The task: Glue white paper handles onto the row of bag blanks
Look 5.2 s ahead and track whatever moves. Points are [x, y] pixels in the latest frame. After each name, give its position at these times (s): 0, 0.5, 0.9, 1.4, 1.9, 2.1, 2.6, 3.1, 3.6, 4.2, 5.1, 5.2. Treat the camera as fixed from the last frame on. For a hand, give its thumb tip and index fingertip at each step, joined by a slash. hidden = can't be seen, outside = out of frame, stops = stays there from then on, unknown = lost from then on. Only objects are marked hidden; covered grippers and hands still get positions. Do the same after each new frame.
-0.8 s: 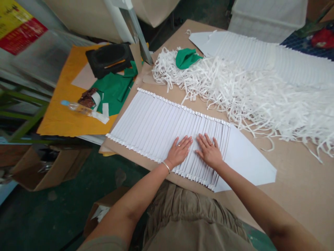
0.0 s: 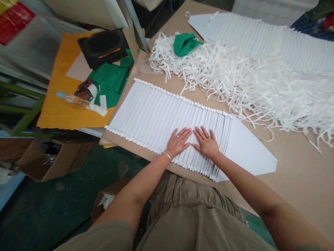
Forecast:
left hand: [190, 144]/[192, 132] [197, 145]/[201, 136] [198, 145]/[202, 135] [197, 145]/[202, 134] [191, 142]/[196, 132] [192, 142]/[196, 132] [201, 146]/[206, 136] [204, 148]/[208, 138] [210, 151]/[215, 141] [216, 154]/[221, 144] [226, 160]/[234, 151] [226, 160]/[234, 151]

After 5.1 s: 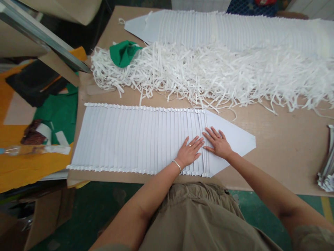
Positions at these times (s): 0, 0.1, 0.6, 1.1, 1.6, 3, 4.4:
fanned row of white bag blanks: [159, 141] [159, 140] [159, 140] [159, 140] [168, 141] [159, 145] [172, 134]
left hand: [200, 154]/[204, 143] [200, 154]/[204, 143] [204, 155]/[210, 145] [204, 155]/[210, 145] [204, 156]/[210, 147] [96, 150]/[89, 139] [275, 163]/[274, 151]
right hand: [205, 146]/[204, 132] [205, 146]/[204, 133] [210, 149]/[209, 133] [212, 149]/[211, 133] [211, 149]/[211, 134] [163, 173]/[166, 156] [296, 203]/[301, 193]

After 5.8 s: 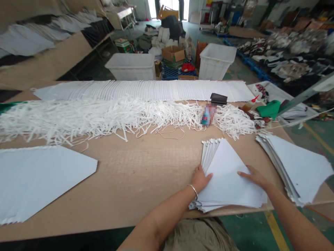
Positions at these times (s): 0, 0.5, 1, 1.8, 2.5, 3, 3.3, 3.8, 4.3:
stack of white tapered bag blanks: [230, 174] [229, 175] [167, 174] [100, 194] [78, 224] [69, 239] [68, 224] [56, 239] outside
right hand: [239, 172]/[241, 167] [233, 172]/[232, 169] [192, 187]/[192, 179] [148, 204]/[152, 189] [137, 215]/[145, 188] [138, 212]/[142, 189] [133, 213]/[133, 193] [126, 221]/[131, 195] [116, 220]/[119, 192]

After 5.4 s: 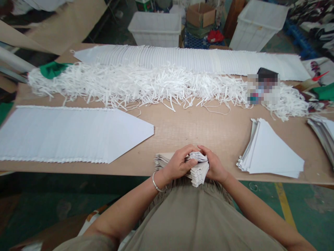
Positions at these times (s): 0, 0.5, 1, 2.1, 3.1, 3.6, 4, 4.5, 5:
stack of white tapered bag blanks: [190, 166] [193, 165] [193, 151] [188, 148] [184, 149] [191, 150] [184, 148] [188, 144] [190, 142]
left hand: [194, 163]/[200, 155] [185, 166]/[180, 152] [185, 152]/[180, 138] [179, 155]/[176, 144] [175, 144]/[173, 147] [177, 145]/[173, 142] [172, 145]/[169, 147] [165, 155]/[164, 159] [165, 155]/[163, 155]
right hand: [195, 169]/[198, 148] [204, 162]/[205, 147] [204, 158]/[205, 145] [200, 158]/[201, 146] [203, 148]/[202, 151] [196, 130]/[197, 128] [178, 119]/[179, 121] [179, 118]/[182, 118] [181, 117]/[183, 117]

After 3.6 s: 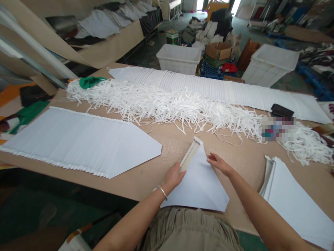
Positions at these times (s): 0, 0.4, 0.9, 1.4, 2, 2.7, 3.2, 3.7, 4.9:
stack of white tapered bag blanks: [197, 180] [190, 177] [195, 172] [197, 171] [191, 168] [137, 157] [139, 155] [142, 154] [144, 154]
left hand: [183, 171]/[179, 167] [178, 171]/[175, 172] [169, 181]/[167, 185] [169, 181]/[166, 180] [167, 186]/[166, 181] [105, 180]/[115, 176] [115, 173]/[110, 180] [117, 174]/[111, 179] [112, 173]/[112, 174]
right hand: [205, 159]/[205, 155] [187, 143]/[188, 144] [189, 142]/[191, 142] [191, 141]/[192, 141] [191, 146]/[191, 147] [140, 137]/[143, 136] [133, 130]/[140, 130] unknown

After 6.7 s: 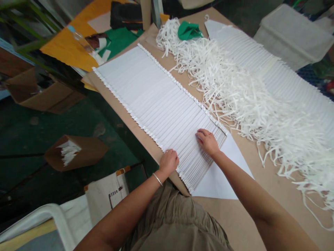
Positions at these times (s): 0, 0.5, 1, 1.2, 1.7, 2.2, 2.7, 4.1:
stack of white tapered bag blanks: [213, 162] [217, 165] [220, 170] [220, 171] [222, 168] [222, 169] [222, 169] [226, 175]
left hand: [176, 157]/[176, 159] [195, 160]/[199, 149] [195, 161]/[198, 148] [195, 159]/[198, 147] [193, 150]/[199, 142] [193, 150]/[199, 142] [194, 150]/[200, 142] [197, 158]/[205, 150]
right hand: [198, 139]/[195, 135] [205, 152]/[211, 140] [227, 165]/[236, 155] [231, 167]/[239, 158] [199, 149]/[203, 138] [226, 143]/[212, 139] [228, 142]/[210, 137] [199, 160]/[209, 148]

